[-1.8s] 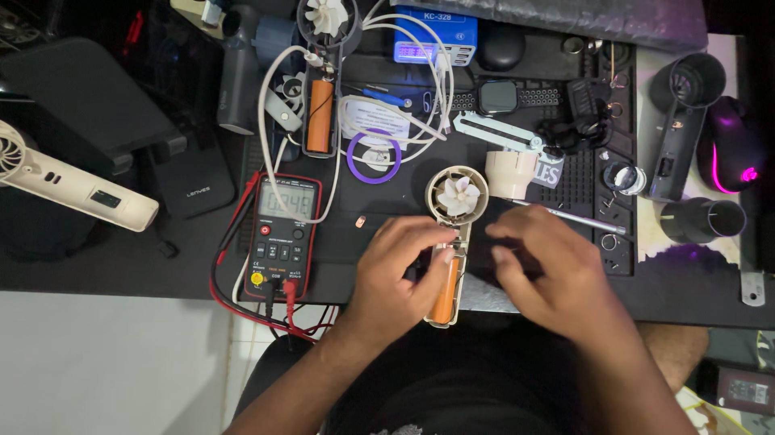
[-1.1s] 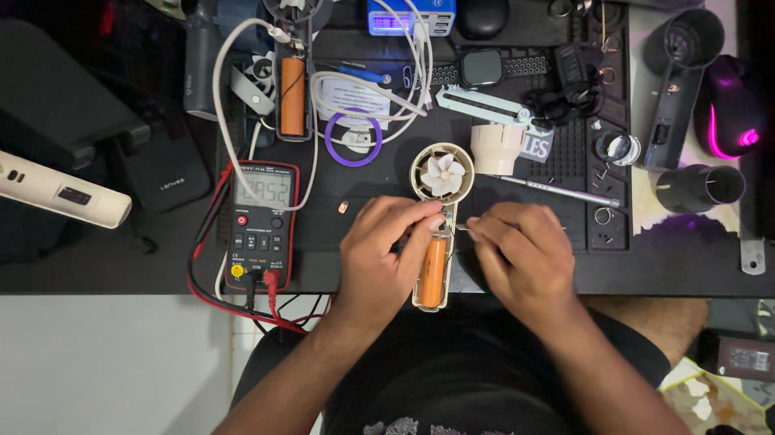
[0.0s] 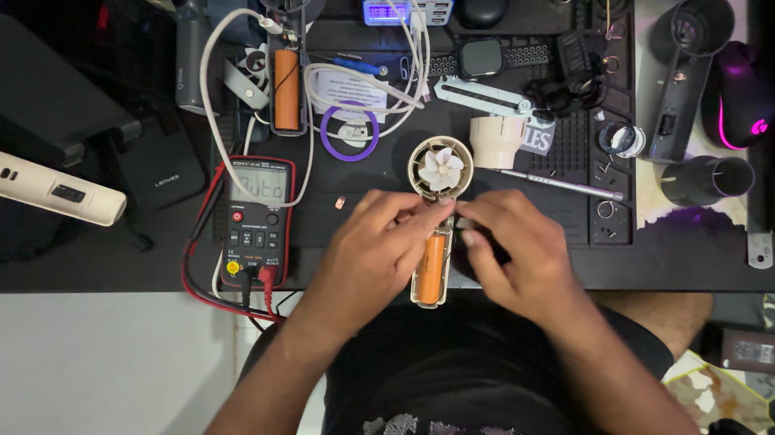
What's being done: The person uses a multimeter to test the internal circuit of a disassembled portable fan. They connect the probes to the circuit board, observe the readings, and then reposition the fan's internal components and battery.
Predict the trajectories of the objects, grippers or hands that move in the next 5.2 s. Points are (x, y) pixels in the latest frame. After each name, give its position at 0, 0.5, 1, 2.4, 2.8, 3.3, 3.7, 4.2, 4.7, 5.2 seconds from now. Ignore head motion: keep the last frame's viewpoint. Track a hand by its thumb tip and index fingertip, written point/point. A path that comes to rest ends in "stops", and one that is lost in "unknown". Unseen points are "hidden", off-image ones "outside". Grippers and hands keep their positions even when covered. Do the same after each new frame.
right hand: (466, 229)/(467, 208) (465, 230)/(463, 218) (471, 221)/(468, 205) (472, 230)/(472, 219) (469, 231)/(469, 221) (469, 228)/(469, 219) (477, 232)/(468, 224) stops

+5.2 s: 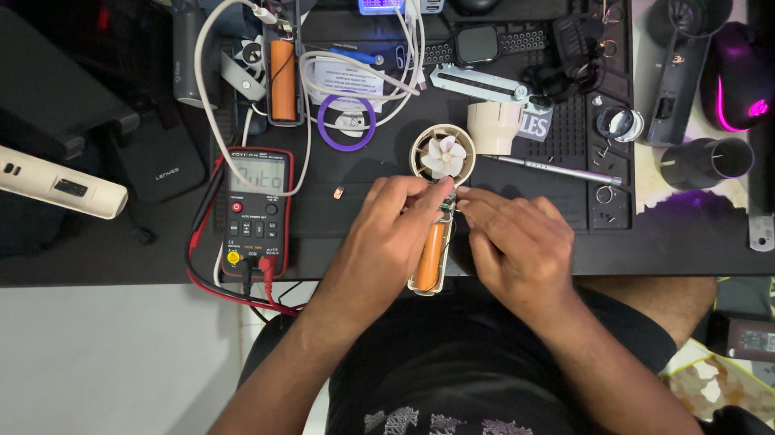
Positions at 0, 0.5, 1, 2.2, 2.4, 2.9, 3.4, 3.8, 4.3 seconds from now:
metal tweezers: hidden hidden hidden (460, 208) (461, 208) (461, 208) (468, 214) (474, 218) (481, 225)
left hand: (432, 225)/(448, 178) (432, 224)/(449, 178) (431, 222)/(451, 178) (432, 222)/(452, 180) (436, 216)/(450, 181) (438, 215)/(447, 181) (433, 212)/(442, 183) (432, 213)/(439, 185) (427, 210)/(436, 190)
right hand: (475, 215)/(468, 205) (476, 214)/(467, 205) (481, 213)/(468, 205) (479, 217)/(468, 205) (481, 213)/(471, 204) (479, 212)/(466, 202) (479, 215)/(482, 191) (469, 212)/(473, 191) (460, 207)/(463, 188)

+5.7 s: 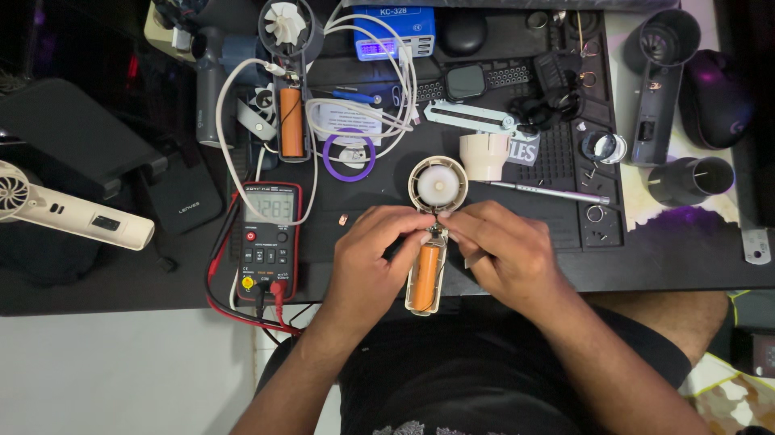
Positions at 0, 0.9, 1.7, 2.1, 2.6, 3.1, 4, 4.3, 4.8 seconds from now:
right hand: (459, 230)/(448, 214) (449, 233)/(452, 225) (460, 240)/(453, 229) (463, 253)/(453, 237) (463, 242)/(460, 231) stops

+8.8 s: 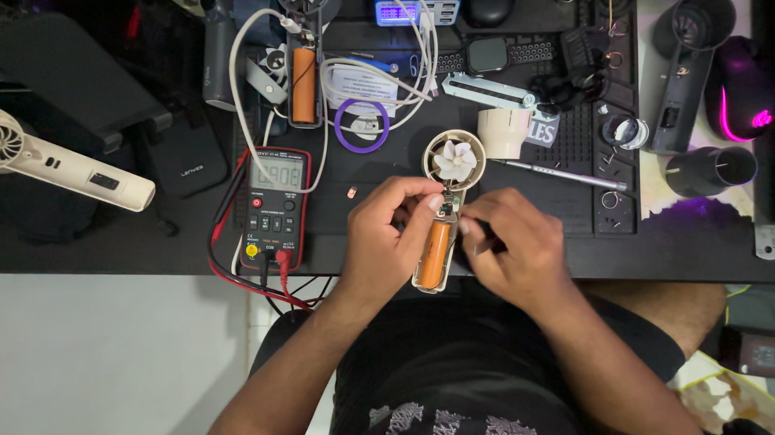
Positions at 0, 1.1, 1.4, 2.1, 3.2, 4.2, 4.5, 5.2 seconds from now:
left hand: (437, 200)/(437, 187) (431, 197)/(432, 186) (431, 204)/(442, 187) (443, 219)/(440, 185) stops

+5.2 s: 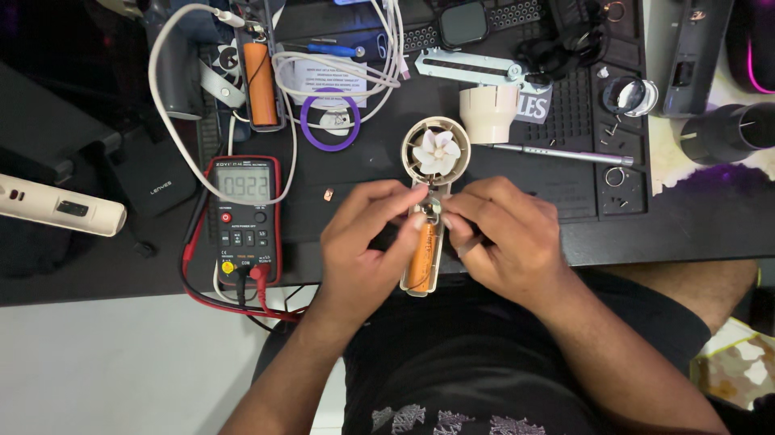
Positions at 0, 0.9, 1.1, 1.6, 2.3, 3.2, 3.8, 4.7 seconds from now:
metal tweezers: (467, 242) (461, 233) (464, 234) (466, 212) (453, 201) (533, 183) stops
left hand: (418, 218)/(419, 186) (411, 207)/(412, 195) (413, 209)/(416, 194) (413, 214)/(423, 181) (416, 210)/(416, 173) (413, 212)/(411, 175) stops
right hand: (443, 213)/(450, 203) (445, 209)/(442, 191) (447, 212)/(452, 199) (449, 202)/(455, 199) (449, 222)/(455, 205) (477, 205)/(459, 188) (441, 225)/(444, 204) (440, 211)/(444, 196)

